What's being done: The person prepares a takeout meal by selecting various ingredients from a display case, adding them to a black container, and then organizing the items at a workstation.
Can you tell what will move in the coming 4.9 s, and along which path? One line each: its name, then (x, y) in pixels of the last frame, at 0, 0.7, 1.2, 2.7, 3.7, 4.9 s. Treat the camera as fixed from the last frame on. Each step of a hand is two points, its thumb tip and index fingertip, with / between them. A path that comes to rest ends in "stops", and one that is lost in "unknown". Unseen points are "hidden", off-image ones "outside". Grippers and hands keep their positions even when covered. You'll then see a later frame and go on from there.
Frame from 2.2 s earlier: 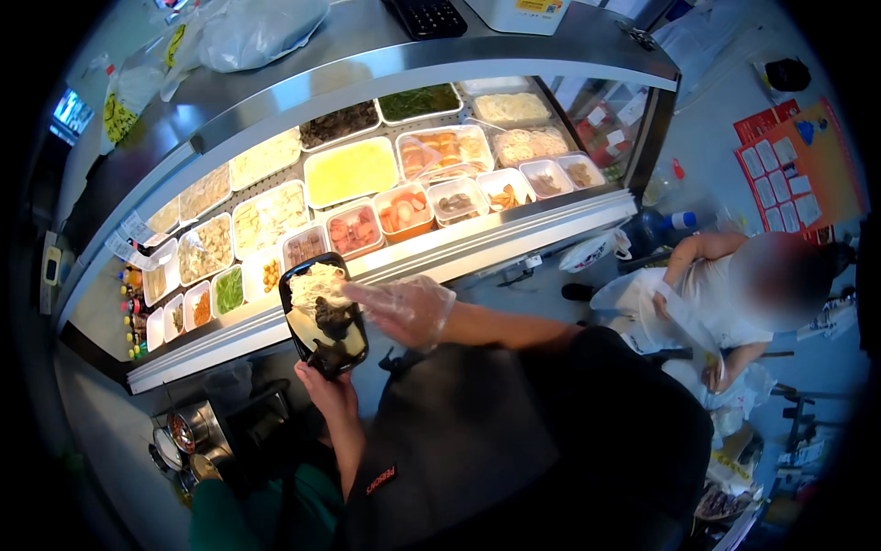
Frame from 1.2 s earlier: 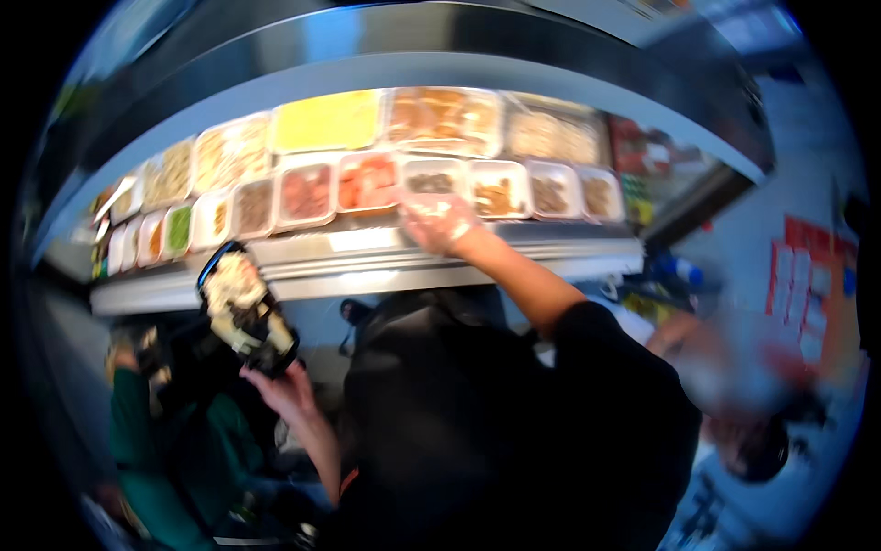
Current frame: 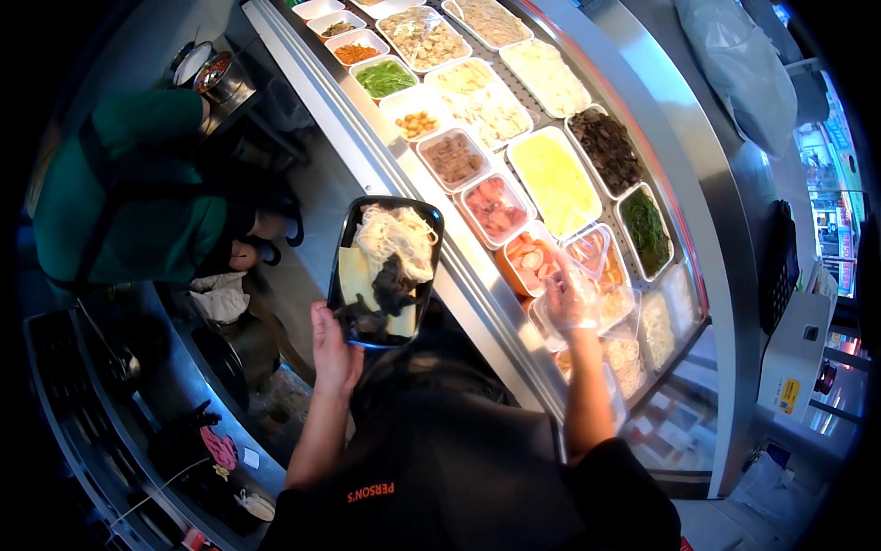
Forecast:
black takeout container: (385, 271) (390, 239) (340, 144) (355, 27) (378, 8) (340, 15)
pale yellow tofu skin sheet: (365, 285) (367, 252) (321, 155) (340, 34) (367, 7) (325, 17)
handful of pale food chunks: hidden hidden hidden hidden (372, 21) (333, 32)
left hand: (323, 309)/(334, 301) (326, 275)/(338, 267) (285, 180)/(293, 175) (310, 51)/(318, 52) (343, 26)/(350, 29) (303, 37)/(311, 37)
right hand: (553, 279)/(562, 252) (569, 229)/(576, 207) (453, 67)/(466, 45) (459, 32)/(464, 30) (393, 7)/outside (445, 47)/(453, 42)

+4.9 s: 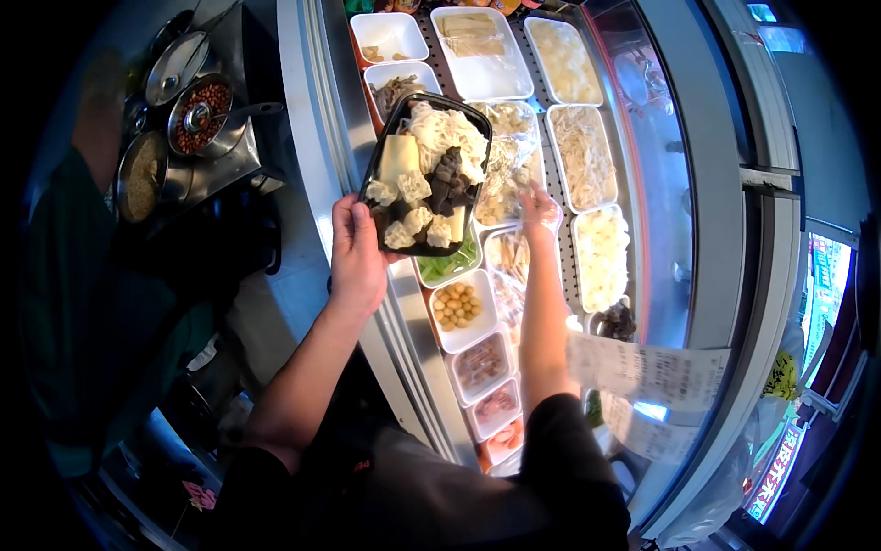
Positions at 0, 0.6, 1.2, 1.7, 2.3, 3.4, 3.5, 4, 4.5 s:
black takeout container: (425, 175) (422, 179) (426, 177) (447, 209) (432, 258) (393, 437) (395, 445) (435, 501) outside
pale yellow tofu skin sheet: (401, 163) (396, 167) (400, 165) (433, 198) (406, 250) (373, 451) (373, 459) (421, 528) outside
handful of pale food chunks: (409, 214) (403, 218) (409, 217) (434, 250) (395, 295) (375, 454) (377, 461) (405, 512) outside
pale food chunk: hidden (516, 183) (547, 166) (468, 157) (479, 248) (432, 520) hidden hidden hidden
left hand: (360, 206)/(371, 195) (354, 212)/(366, 201) (356, 209)/(367, 199) (384, 235)/(393, 224) (353, 288)/(370, 267) (335, 469)/(348, 461) (336, 475)/(349, 468) (360, 515)/(377, 507) outside
right hand: (522, 193)/(531, 183) (511, 194)/(515, 175) (537, 171)/(552, 155) (465, 213)/(475, 157) (438, 295)/(484, 247) (426, 519)/(440, 529) (436, 528)/(455, 538) (437, 550)/(490, 546) outside

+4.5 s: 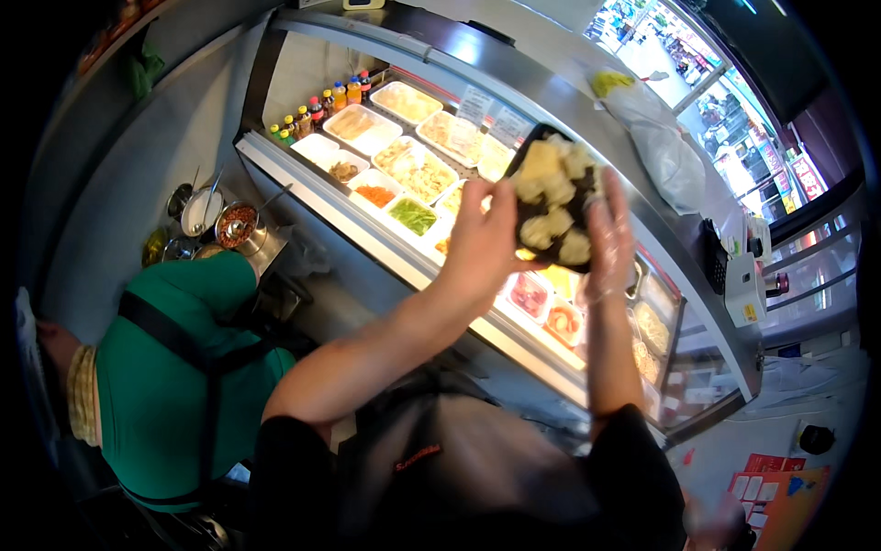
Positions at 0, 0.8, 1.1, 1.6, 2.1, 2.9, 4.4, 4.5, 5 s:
black takeout container: (553, 200) (542, 90) (538, 80) (530, 73) (532, 71) (532, 71) (532, 71) (532, 71) (514, 78)
handful of pale food chunks: (551, 223) (536, 89) (533, 78) (527, 72) (526, 71) (526, 71) (526, 71) (526, 71) (510, 81)
left hand: (508, 183)/(514, 194) (495, 56)/(499, 70) (494, 42)/(496, 67) (474, 44)/(482, 63) (481, 327)/(472, 311) (423, 364)/(421, 375) (419, 314)/(406, 295) (431, 245)/(421, 231) (506, 75)/(493, 82)
right hand: (594, 202)/(606, 171) (555, 72)/(573, 79) (553, 65)/(572, 71) (568, 60)/(590, 62) (479, 267)/(476, 262) (418, 349)/(414, 351) (525, 216)/(529, 202) (572, 139)/(573, 134) (559, 88)/(553, 81)

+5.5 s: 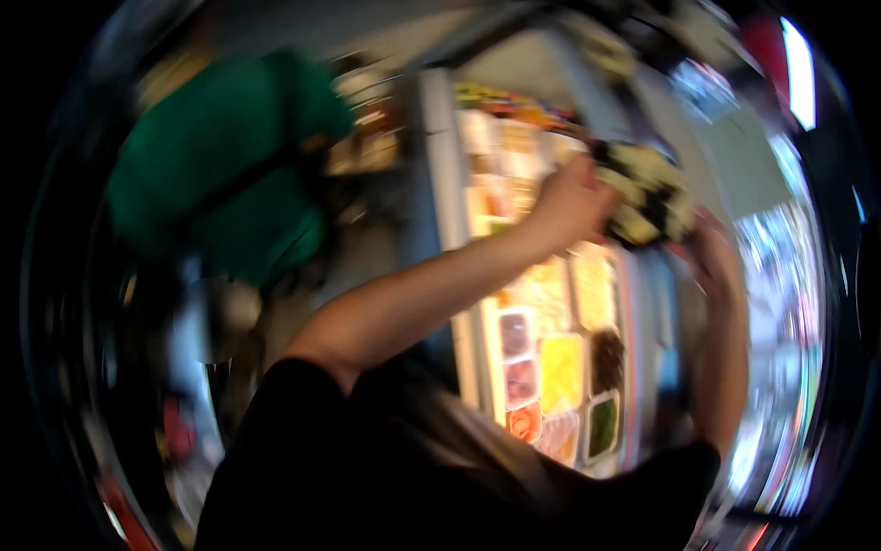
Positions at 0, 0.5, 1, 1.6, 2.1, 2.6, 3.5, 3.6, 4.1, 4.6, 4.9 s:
black takeout container: (640, 196) (291, 310) (216, 376) (203, 368) (187, 383) stops
pale yellow tofu skin sheet: hidden (266, 295) (205, 368) (198, 366) (182, 373) (182, 375) (181, 378) (179, 378) (182, 385) (172, 382) (166, 389)
handful of pale food chunks: (630, 204) (282, 332) (222, 391) (214, 387) (204, 393) hidden hidden hidden hidden hidden hidden
left hand: (611, 191)/(599, 189) (262, 365)/(252, 369) (222, 403)/(223, 409) (215, 399)/(215, 405) (197, 412)/(197, 412) (156, 401)/(159, 393) (191, 404)/(179, 402) (190, 403)/(178, 401) (186, 393)/(181, 391) (165, 393)/(162, 393) (161, 408)/(153, 404)
right hand: (685, 212)/(673, 207) (353, 269)/(358, 254) (232, 339)/(228, 331) (219, 337)/(216, 329) (195, 343)/(192, 336) (178, 370)/(178, 368) (172, 366)/(171, 362) (169, 366)/(167, 364) (164, 375)/(162, 374) (165, 361)/(160, 355) (169, 370)/(162, 364)

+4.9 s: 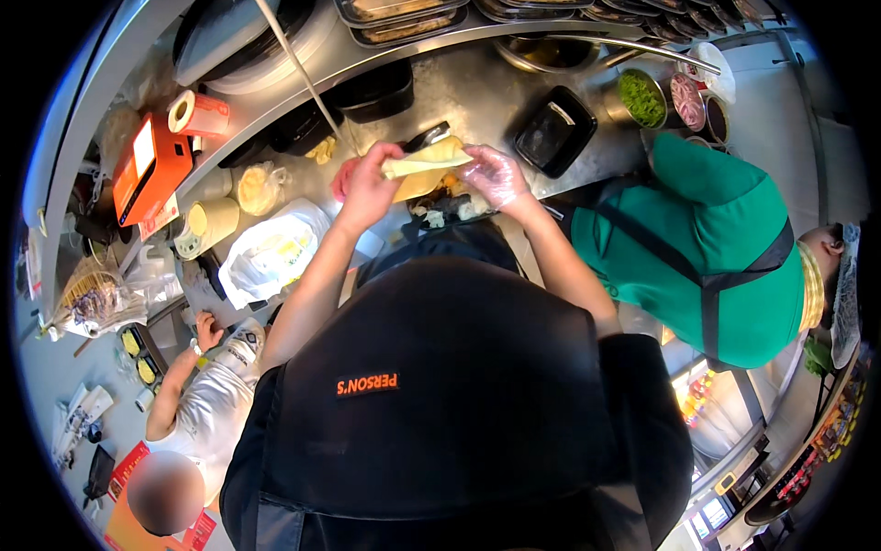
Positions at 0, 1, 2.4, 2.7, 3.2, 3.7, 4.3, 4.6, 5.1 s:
pale yellow tofu skin sheet: (427, 165) (359, 200) (472, 184) (461, 190) (530, 212) (509, 203) (437, 204) (349, 176) (410, 166)
left hand: (402, 176)/(400, 158) (337, 198)/(350, 185) (405, 196)/(407, 169) (393, 159)/(403, 173) (438, 187)/(464, 158) (432, 180)/(441, 178) (448, 170)/(441, 166) (391, 122)/(382, 136) (404, 101)/(408, 111)
right hand: (462, 175)/(462, 154) (422, 232)/(418, 226) (522, 150)/(521, 149) (512, 157)/(504, 155) (623, 156)/(602, 122) (635, 175)/(621, 149) (491, 186)/(490, 127) (424, 143)/(421, 130) (428, 111)/(432, 93)

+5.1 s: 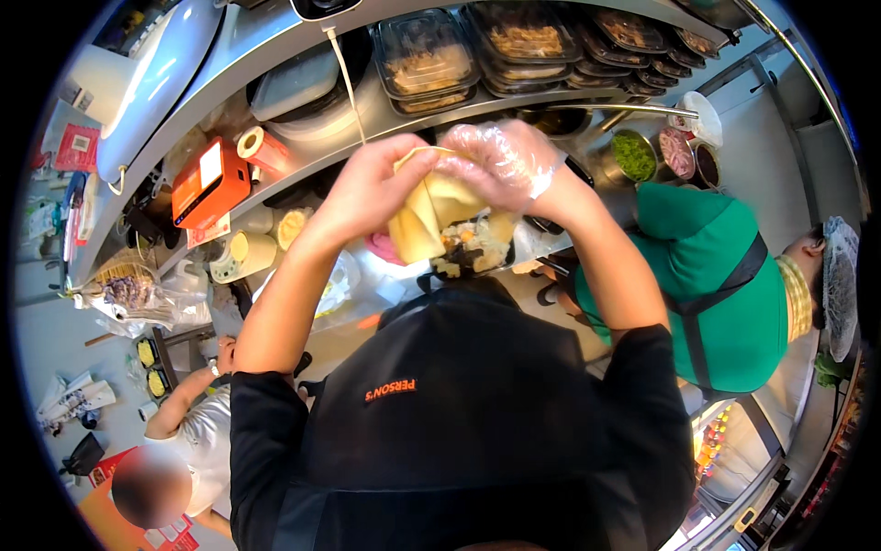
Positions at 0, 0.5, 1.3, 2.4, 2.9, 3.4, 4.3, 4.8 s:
pale yellow tofu skin sheet: (434, 207) (433, 208) (507, 198) (617, 467) (603, 522) (588, 515) (657, 397) (489, 336)
small piece of tofu skin: hidden hidden (374, 216) (594, 390) (685, 449) (685, 441) hidden hidden
left hand: (432, 155)/(434, 165) (423, 150)/(424, 147) (347, 162)/(357, 163) (589, 391)/(598, 389) (682, 445)/(682, 446) (673, 453)/(673, 444) (631, 397)/(641, 386) (517, 323)/(525, 301)
right hand: (448, 164)/(451, 152) (425, 164)/(439, 157) (536, 151)/(534, 147) (631, 470)/(627, 464) (601, 532)/(600, 530) (592, 530)/(587, 526) (687, 412)/(687, 405) (512, 332)/(512, 271)

